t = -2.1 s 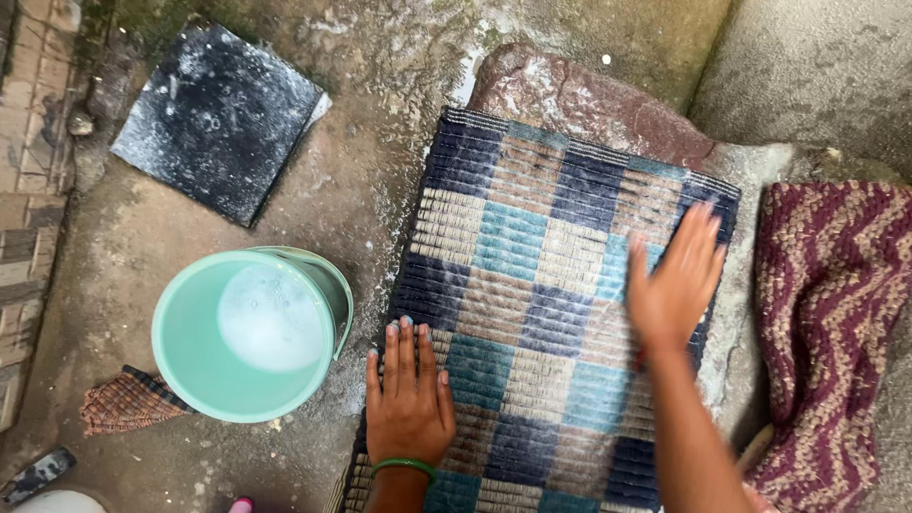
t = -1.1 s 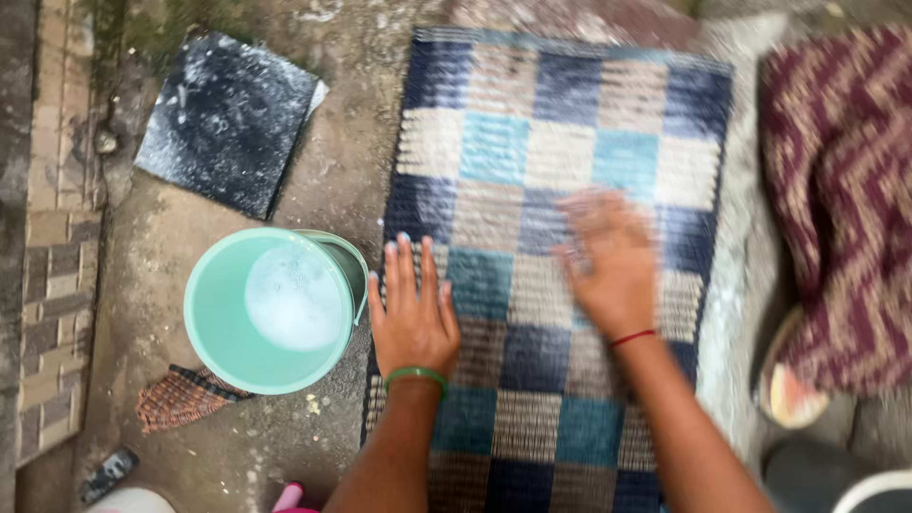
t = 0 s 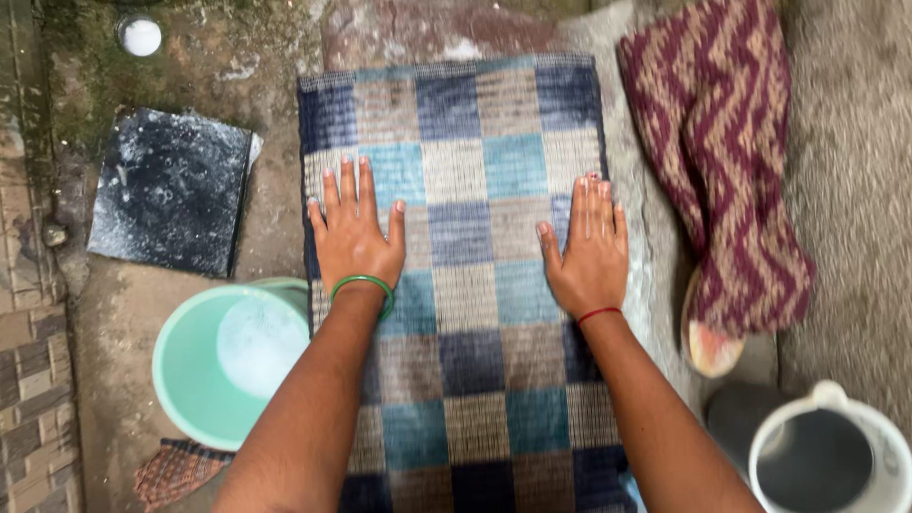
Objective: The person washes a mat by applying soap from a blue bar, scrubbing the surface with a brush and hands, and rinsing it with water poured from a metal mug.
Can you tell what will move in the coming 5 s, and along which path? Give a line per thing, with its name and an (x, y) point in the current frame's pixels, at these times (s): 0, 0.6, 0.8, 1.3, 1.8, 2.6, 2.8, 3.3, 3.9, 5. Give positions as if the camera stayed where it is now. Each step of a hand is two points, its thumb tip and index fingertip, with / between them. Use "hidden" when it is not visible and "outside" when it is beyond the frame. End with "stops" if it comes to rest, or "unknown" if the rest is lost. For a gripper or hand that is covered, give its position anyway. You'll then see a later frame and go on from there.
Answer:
checkered woven mat: (463, 292) (463, 292) (468, 260) (470, 338) (474, 386) (496, 307) (508, 244) (529, 242) (481, 284) (473, 308)
left hand: (400, 205)/(362, 159) (406, 127)/(375, 92) (403, 117)/(375, 88) (348, 237)/(377, 211) (387, 351)/(366, 313) (392, 197)/(371, 173) (391, 132)/(365, 96) (359, 324)/(369, 295) (414, 413)/(395, 379) (459, 199)/(429, 144)
right hand: (543, 226)/(585, 178) (543, 105)/(567, 71) (550, 97)/(566, 80) (596, 226)/(580, 221) (594, 363)/(599, 337) (617, 197)/(603, 179) (692, 146)/(683, 128) (728, 348)/(692, 329) (555, 419)/(560, 376) (487, 387)/(497, 341)

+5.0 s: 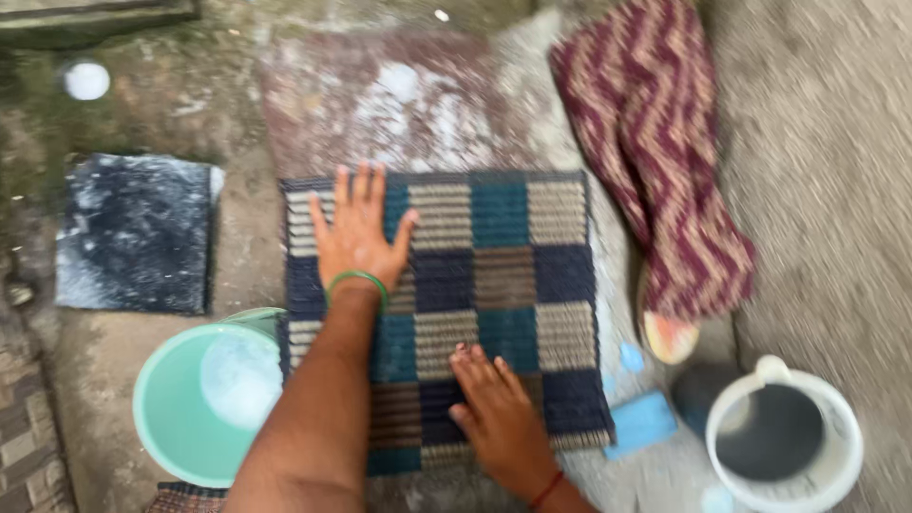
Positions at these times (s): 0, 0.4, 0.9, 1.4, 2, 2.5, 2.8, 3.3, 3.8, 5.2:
checkered woven mat: (445, 316) (451, 287) stops
blue soap bar: (640, 425) (640, 425) (617, 413) (632, 448) (457, 257) (552, 191) (405, 206) (557, 176) (489, 343) (503, 269)
left hand: (414, 210)/(376, 159) (399, 279)/(362, 226) (387, 357)/(354, 314) (400, 303)/(366, 261) (391, 283)/(357, 242) (390, 280)/(358, 239) (387, 282)/(360, 241) (378, 285)/(360, 244) stops
right hand: (464, 396)/(469, 348) (637, 488)/(630, 442) (634, 392)/(622, 371) (624, 453)/(649, 411) (464, 279)/(477, 228) (536, 219)/(549, 177) (421, 235)/(416, 192) (541, 202)/(563, 163) (523, 366)/(485, 328) (507, 295)/(499, 259)

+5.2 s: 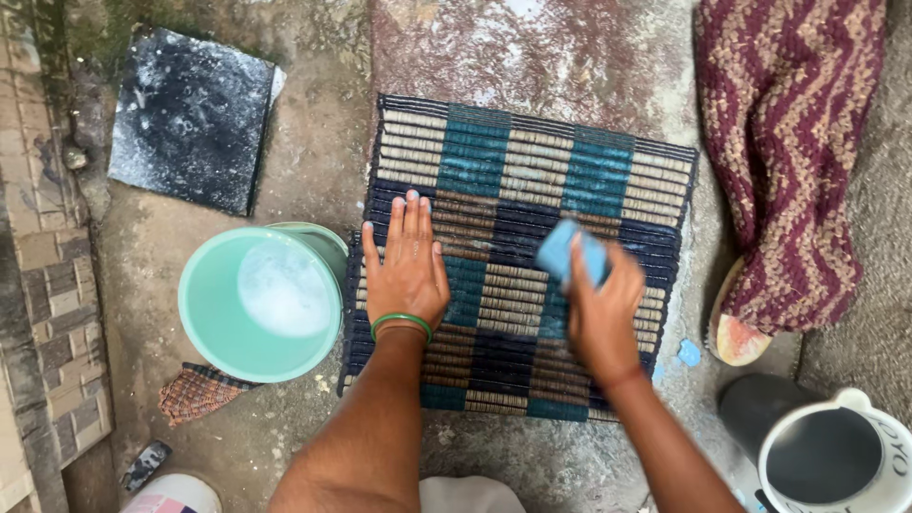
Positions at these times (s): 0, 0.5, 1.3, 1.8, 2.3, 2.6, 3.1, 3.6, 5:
blue soap bar: (571, 254) (450, 141) (556, 212) (564, 221) (560, 200) (586, 179) (541, 119) (490, 261) (506, 185)
left hand: (434, 247)/(421, 200) (436, 246)/(421, 199) (435, 221)/(417, 175) (558, 250)/(567, 178) (566, 234)/(557, 170) (596, 215)/(588, 150) (548, 153)/(534, 91) (496, 293)/(482, 246) (518, 216)/(495, 155)
right hand: (565, 279)/(567, 241) (471, 170)/(451, 125) (590, 306)/(682, 258) (564, 300)/(626, 268) stops

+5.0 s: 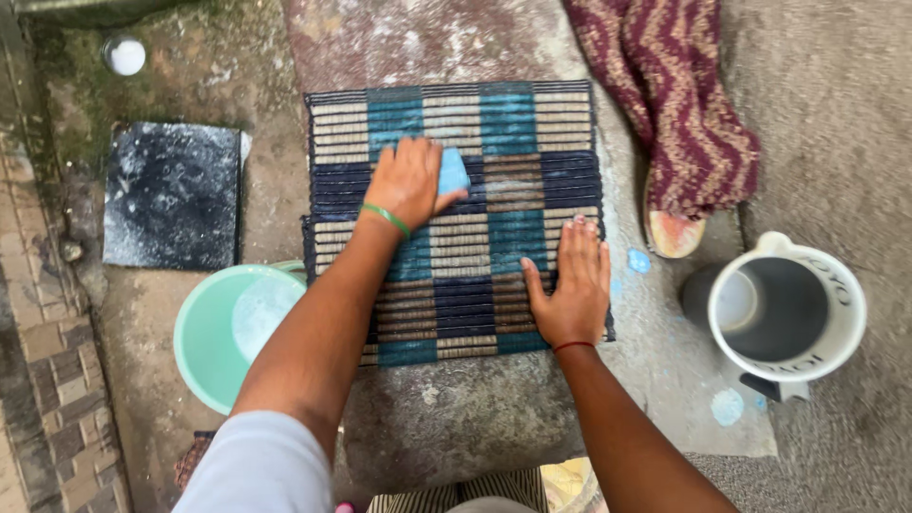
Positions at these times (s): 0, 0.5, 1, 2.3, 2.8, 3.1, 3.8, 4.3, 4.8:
blue soap bar: (450, 172) (387, 181) (503, 101) (644, 378) (680, 354) stops
left hand: (466, 197)/(434, 149) (416, 190)/(365, 170) (519, 131)/(485, 88) (613, 383)/(670, 368) (531, 271)/(542, 220) (431, 246)/(396, 203) (411, 250)/(385, 212) (409, 250)/(384, 210) (436, 202)/(410, 157)
right hand: (527, 261)/(570, 222) (512, 241)/(552, 193) (511, 236)/(553, 188) (462, 316)/(476, 271) (492, 294)/(500, 257) (504, 274)/(534, 224) (517, 169)/(533, 126) (513, 148)/(537, 121) (514, 173)/(541, 129)

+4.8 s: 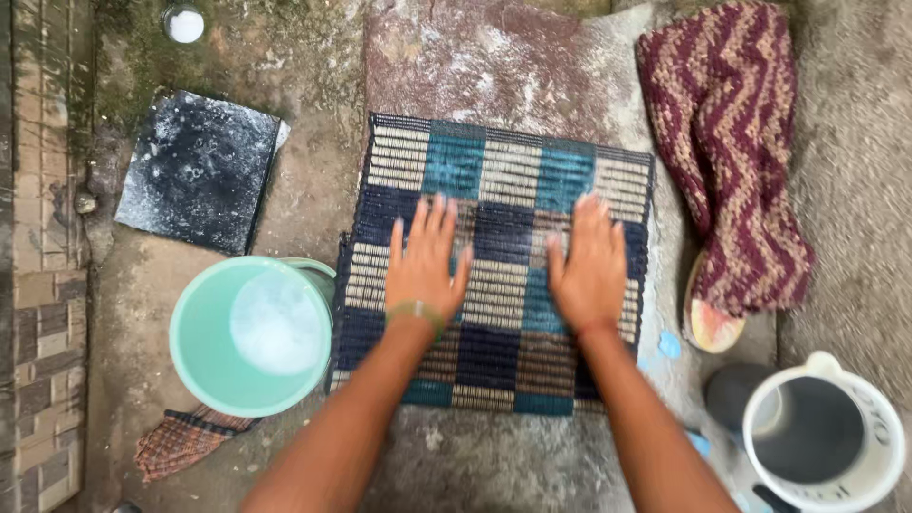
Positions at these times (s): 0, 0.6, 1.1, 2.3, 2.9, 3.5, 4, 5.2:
left hand: (467, 252)/(449, 202) (477, 205)/(453, 151) (416, 265)/(395, 223) (468, 234)/(448, 183) (468, 233)/(448, 182) (466, 233)/(454, 185) (440, 327)/(430, 280) (409, 281)/(369, 248)
right hand: (550, 238)/(585, 198) (556, 190)/(610, 152) (567, 255)/(605, 222) (523, 262)/(550, 222) (510, 291)/(535, 241) (531, 319)/(548, 276) (519, 358)/(535, 314) (495, 227)/(502, 190)

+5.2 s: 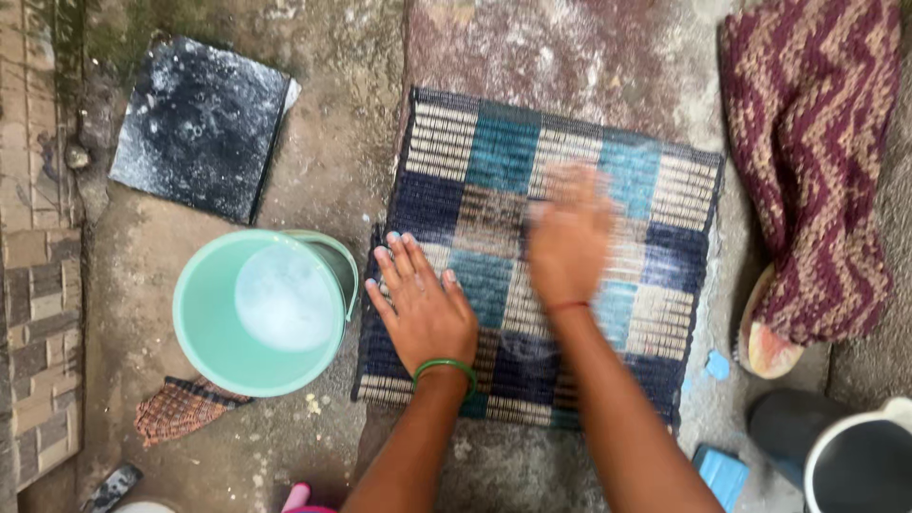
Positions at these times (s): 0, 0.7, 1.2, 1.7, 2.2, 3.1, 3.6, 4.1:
oval scrub brush: (771, 343) (771, 343) (771, 343) (771, 343) (771, 343) (756, 291) (764, 294) (744, 331)
left hand: (445, 271)/(404, 234) (447, 246)/(406, 211) (446, 242)/(406, 206) (450, 242)/(409, 206) (449, 248)/(410, 208) (450, 253)/(413, 212) stops
right hand: (538, 214)/(549, 174) (415, 144)/(420, 91) (585, 137)/(626, 91) (495, 212)/(515, 156) (721, 337)/(779, 334) (731, 292)/(845, 330) (747, 288)/(782, 317) (726, 359)/(737, 340)

